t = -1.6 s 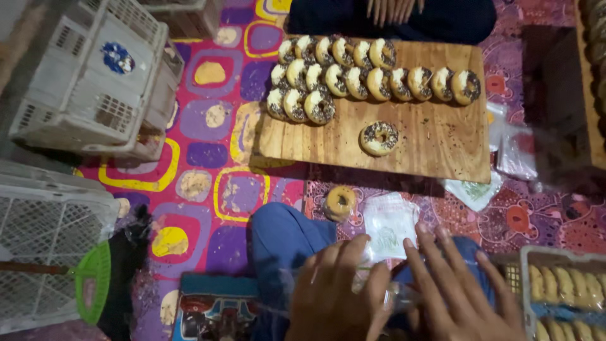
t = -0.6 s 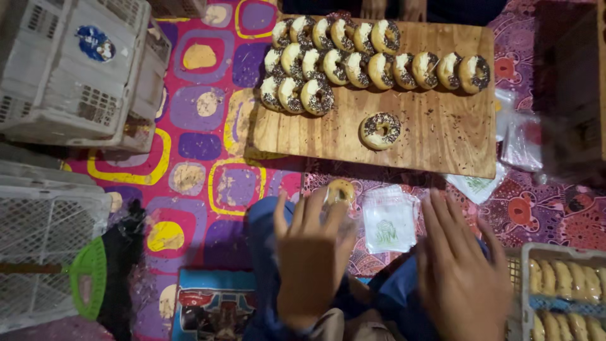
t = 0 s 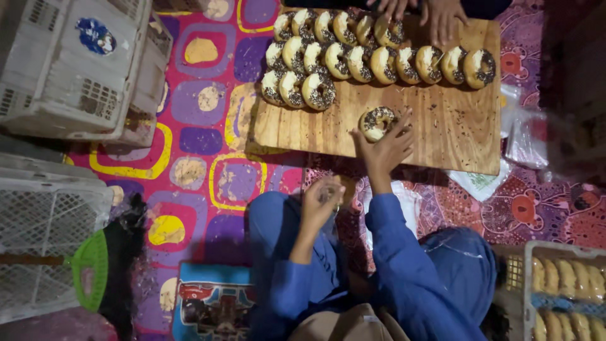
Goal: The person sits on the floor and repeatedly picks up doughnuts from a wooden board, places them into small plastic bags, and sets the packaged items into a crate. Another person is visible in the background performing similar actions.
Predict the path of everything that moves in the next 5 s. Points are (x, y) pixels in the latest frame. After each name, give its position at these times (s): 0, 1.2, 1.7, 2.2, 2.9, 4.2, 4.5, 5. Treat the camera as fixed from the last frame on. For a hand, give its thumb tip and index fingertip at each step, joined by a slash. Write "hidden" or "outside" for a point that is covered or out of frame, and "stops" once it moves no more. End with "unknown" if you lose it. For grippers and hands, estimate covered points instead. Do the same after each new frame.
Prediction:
sprinkled doughnut: (378, 124) (380, 220) (392, 236) (360, 217) (408, 244) (307, 225) (338, 189) (336, 186)
clear plastic bag with green logo: (328, 194) (339, 189) (355, 196) (354, 201) (405, 232) (307, 225) (338, 190) (336, 187)
clear plastic bag with green logo: hidden hidden hidden hidden hidden hidden (390, 207) (402, 230)
left hand: (343, 188)/(338, 181) (312, 186)/(336, 171) (319, 185)/(330, 171) (359, 206)/(354, 164) (394, 238)/(389, 232) (298, 223)/(290, 228) (332, 187)/(323, 175) (397, 222)/(394, 206)
right hand: (354, 130)/(412, 112) (364, 217)/(425, 190) (375, 224)/(447, 198) (366, 226)/(428, 196) (420, 234)/(422, 212) (347, 229)/(343, 232) (375, 210)/(379, 195) (392, 251)/(393, 226)

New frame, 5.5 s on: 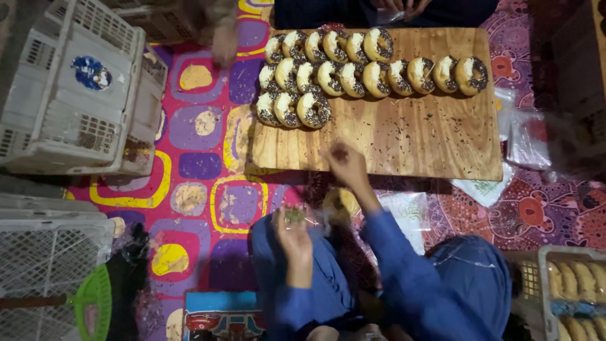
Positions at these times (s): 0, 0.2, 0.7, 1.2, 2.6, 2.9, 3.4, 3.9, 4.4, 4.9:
sprinkled doughnut: (313, 110) (312, 106) (356, 144) (373, 172) (364, 284) (383, 269) (378, 275) (370, 274) (367, 284) (348, 285)
clear plastic bag with green logo: (297, 218) (311, 230) (304, 223) (315, 209) (362, 282) (383, 270) (378, 278) (374, 281) (369, 289) (348, 285)
left hand: (281, 210)/(284, 207) (286, 221)/(295, 217) (282, 215)/(293, 208) (288, 202)/(307, 189) (351, 254)/(362, 252) (379, 284)/(371, 275) (366, 283)/(362, 280) (365, 296)/(362, 292) (366, 301)/(364, 297) (334, 278)/(330, 276)
right hand: (319, 151)/(327, 153) (299, 118)/(331, 85) (359, 168)/(382, 120) (363, 187)/(402, 150) (377, 284)/(370, 251) (399, 273)/(396, 252) (376, 291)/(375, 280) (373, 302)/(372, 294) (373, 301)/(370, 293) (444, 235)/(447, 234)

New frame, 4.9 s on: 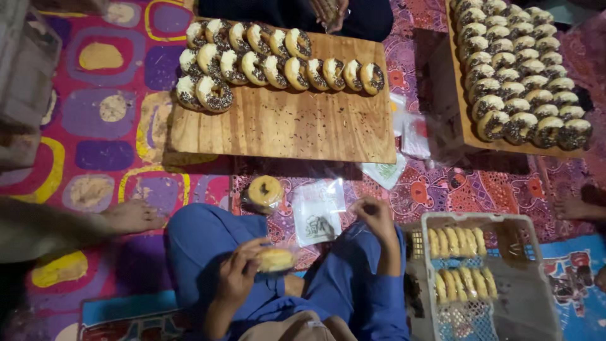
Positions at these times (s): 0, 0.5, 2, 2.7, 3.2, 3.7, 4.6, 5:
sprinkled doughnut: (274, 260) (278, 272) (250, 240) (247, 264) (267, 253) (274, 249) stops
clear plastic bag with green logo: (274, 260) (278, 273) (252, 241) (248, 265) (266, 255) (274, 251) stops
left hand: (260, 255)/(256, 254) (269, 250)/(263, 252) (233, 244)/(229, 246) (230, 268)/(227, 271) (251, 263)/(244, 257) (259, 251)/(255, 242) stops
right hand: (355, 214)/(356, 213) (295, 266)/(297, 262) (280, 238)/(277, 240) (268, 258)/(265, 259) (273, 251)/(268, 252) (283, 242)/(276, 245) stops

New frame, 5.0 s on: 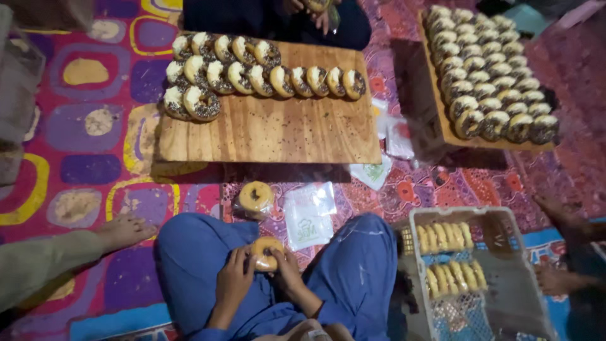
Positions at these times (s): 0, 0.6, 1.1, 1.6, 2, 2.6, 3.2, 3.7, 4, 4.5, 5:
sprinkled doughnut: (256, 196) (256, 196) (256, 196) (256, 196) hidden hidden hidden (282, 209) (353, 302) (481, 335) hidden
clear plastic bag with green logo: (256, 198) (256, 198) (256, 198) (256, 198) hidden hidden hidden (282, 209) (353, 302) (481, 335) hidden
sprinkled doughnut: (266, 254) (264, 256) (267, 257) (265, 254) (249, 195) (256, 199) (253, 201) (274, 220) (344, 317) (463, 339) (441, 328)
clear plastic bag with green logo: (266, 256) (264, 258) (267, 259) (265, 255) (250, 196) (257, 200) (254, 202) (274, 220) (344, 317) (463, 339) (441, 328)
stack of bagged doughnuts: (253, 208) (253, 208) (253, 208) (253, 208) (253, 208) (253, 208) (261, 213) (311, 187) (384, 271) (511, 330) hidden
left hand: (252, 258)/(247, 250) (253, 258)/(248, 250) (253, 259)/(248, 252) (258, 253)/(248, 241) (240, 190)/(232, 183) (265, 197)/(247, 187) (190, 231)/(192, 210) (268, 233)/(247, 192) outside/(341, 260) (379, 287)/(380, 242) (279, 237)/(270, 214)
right hand: (272, 250)/(268, 250) (272, 251)/(267, 251) (273, 251)/(268, 251) (276, 245)/(267, 246) (291, 238)/(280, 237) (285, 240)/(277, 241) (313, 186)/(314, 188) (278, 220)/(295, 196) (338, 335)/(372, 272) outside/(484, 326) (456, 302)/(464, 297)

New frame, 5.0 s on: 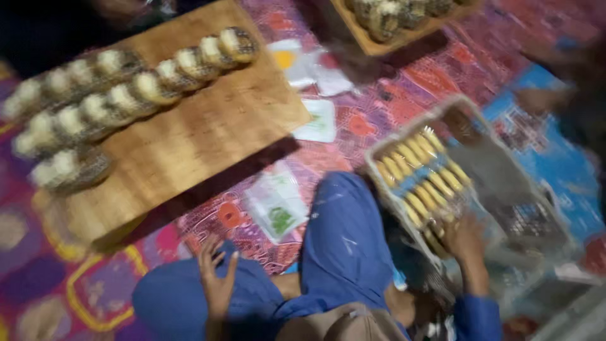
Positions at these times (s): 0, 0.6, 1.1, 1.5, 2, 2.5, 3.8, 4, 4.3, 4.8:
sprinkled doughnut: (81, 168) (81, 168) (81, 168) (81, 168) (81, 168) (81, 168) (233, 268) (248, 280) (218, 278) (197, 266)
clear plastic bag with green logo: hidden (273, 212) (277, 216) (283, 236) (158, 243) (131, 288) (240, 256) (259, 260) (235, 261) (203, 261)
left hand: (235, 254)/(214, 237) (232, 283)/(222, 271) (252, 220)/(267, 215) (262, 240)/(268, 235) (103, 270)/(108, 248) (79, 312)/(92, 290) (194, 248)/(195, 233) (224, 268)/(218, 263) (214, 300)/(204, 289) (171, 276)/(172, 278)
right hand: (440, 214)/(446, 204) (272, 176)/(274, 172) (291, 214)/(288, 198) (276, 264)/(265, 241) (164, 273)/(145, 268) (173, 160)/(148, 131) (232, 268)/(199, 240) (245, 245)/(229, 224) (238, 281)/(229, 276) (217, 237)/(220, 243)

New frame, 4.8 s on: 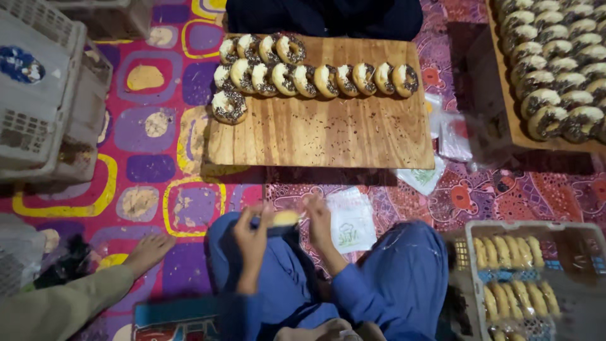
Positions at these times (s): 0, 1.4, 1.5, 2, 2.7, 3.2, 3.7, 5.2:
sprinkled doughnut: (282, 221) hidden hidden (307, 202) stops
clear plastic bag with green logo: (282, 221) hidden hidden (307, 202) stops
sprinkled doughnut: (229, 106) (226, 105) (231, 107) (317, 120) (306, 201) (315, 205) (308, 195) (343, 224)
clear plastic bag with green logo: hidden (213, 206) (214, 209) (230, 200) (281, 193) (288, 194) (300, 191) (344, 228)
left hand: (266, 214)/(265, 217) (190, 209)/(201, 200) (194, 213)/(207, 203) (209, 201)/(217, 193) (258, 200)/(277, 175) (269, 197)/(276, 177) (299, 198)/(296, 167) (339, 242)/(333, 237)
right hand: (303, 210)/(302, 216) (214, 120)/(239, 84) (225, 121)/(244, 86) (326, 148)/(351, 119) (307, 217)/(341, 172) (313, 224)/(353, 173) (301, 214)/(350, 166) (344, 246)/(345, 230)

